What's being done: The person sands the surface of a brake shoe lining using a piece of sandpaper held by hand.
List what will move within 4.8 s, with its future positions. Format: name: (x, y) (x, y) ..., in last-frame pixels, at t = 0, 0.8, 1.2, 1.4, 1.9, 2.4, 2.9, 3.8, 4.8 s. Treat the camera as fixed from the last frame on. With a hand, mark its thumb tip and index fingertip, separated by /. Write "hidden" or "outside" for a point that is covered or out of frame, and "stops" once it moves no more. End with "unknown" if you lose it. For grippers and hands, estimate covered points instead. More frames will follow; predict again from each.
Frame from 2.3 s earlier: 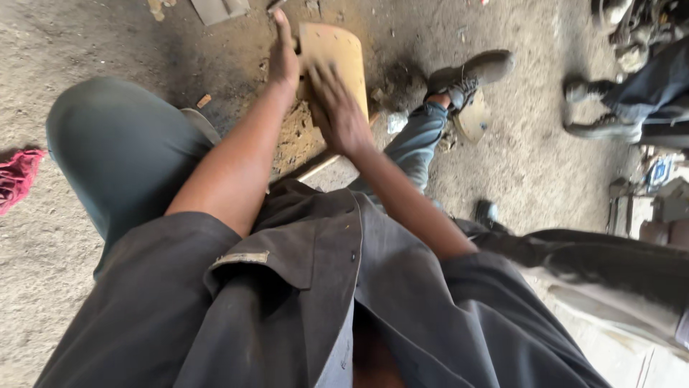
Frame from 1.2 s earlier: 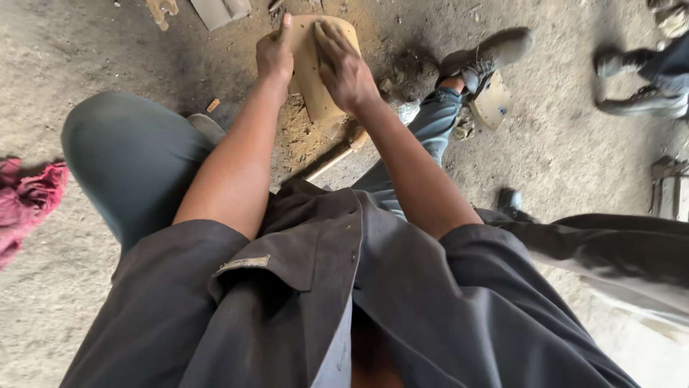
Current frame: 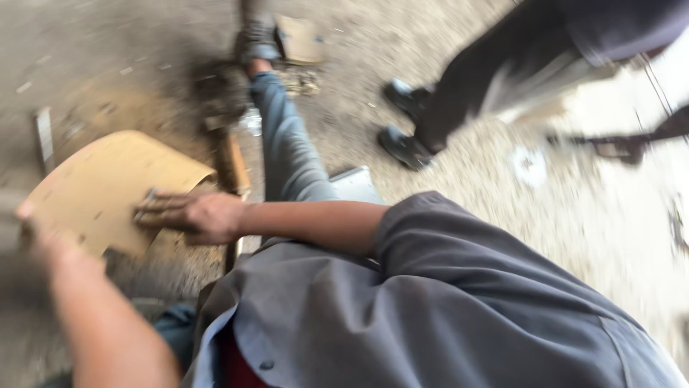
curved tan brake shoe with rivet holes: (108, 189) (117, 199) (129, 170) (119, 175) (118, 176) (119, 183) (99, 184) (100, 177) (123, 172)
small piece of sandpaper: (148, 200) (135, 207) (163, 182) (151, 187) (151, 186) (151, 210) (140, 187) (136, 174) (114, 194)
left hand: (21, 211)/(46, 203) (156, 85)/(155, 88) (75, 166)/(74, 171) (73, 176)/(77, 189) (66, 180)/(70, 188) (73, 184)/(72, 200) (51, 189)/(52, 200) (38, 180)/(51, 189) (43, 177)/(55, 197)
right hand: (193, 239)/(137, 216) (173, 249)/(121, 228) (199, 211)/(153, 192) (195, 218)/(145, 198) (195, 217)/(144, 197) (188, 231)/(145, 206) (191, 226)/(131, 204) (180, 221)/(125, 188) (165, 232)/(116, 211)

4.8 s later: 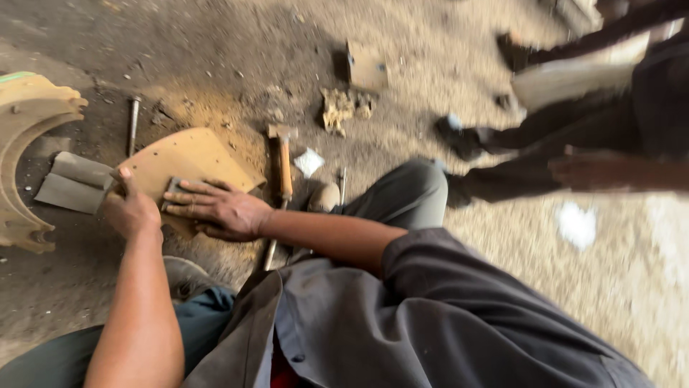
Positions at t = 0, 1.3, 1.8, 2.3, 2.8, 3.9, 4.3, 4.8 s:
curved tan brake shoe with rivet holes: (185, 170) (192, 162) (186, 164) (186, 168) (175, 176) (171, 167) stops
small piece of sandpaper: (171, 193) (267, 199) (268, 201) (262, 202) (264, 214) (259, 210) stops
left hand: (123, 167)/(129, 182) (135, 153)/(144, 156) (127, 161)/(133, 161) (122, 167)/(128, 164) (114, 177)/(123, 176) (109, 158)/(114, 162) stops
right hand: (204, 234)/(170, 208) (286, 200)/(273, 198) (283, 212)/(264, 206) (283, 214)/(265, 210) (279, 225)/(259, 221) (273, 220)/(252, 216) stops

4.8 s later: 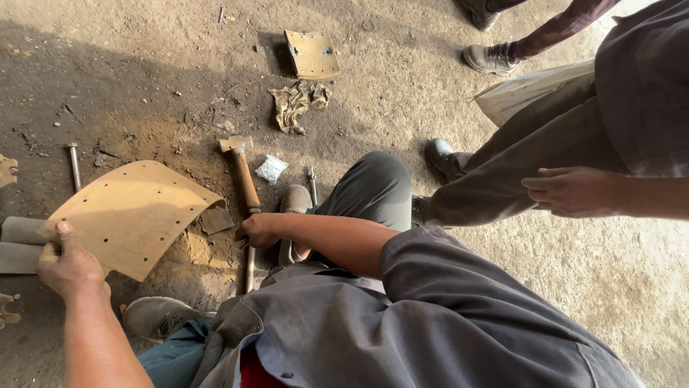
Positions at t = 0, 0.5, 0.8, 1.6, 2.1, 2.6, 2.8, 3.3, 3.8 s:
curved tan brake shoe with rivet holes: (134, 213) (137, 213) (137, 214) (137, 218) (140, 216) (144, 220) (149, 222) (158, 225) (158, 227)
small piece of sandpaper: (239, 233) (244, 230) (245, 230) (245, 233) (224, 211) (198, 184) (171, 193) (160, 203) (171, 189)
left hand: (62, 223)/(72, 224) (64, 221)/(76, 221) (64, 222)/(77, 221) (68, 227)/(78, 226) (79, 230)/(88, 229) (76, 233)/(95, 232) (78, 235)/(102, 238) (73, 243)/(94, 243) (75, 249)/(80, 261)
right hand: (257, 239)/(234, 240) (258, 235)/(245, 236) (259, 235)/(243, 236) (260, 238)/(244, 239) (255, 211)/(261, 202) (200, 190)/(191, 199) (201, 210)/(185, 201) (199, 218)/(181, 213) (195, 219)/(180, 216)

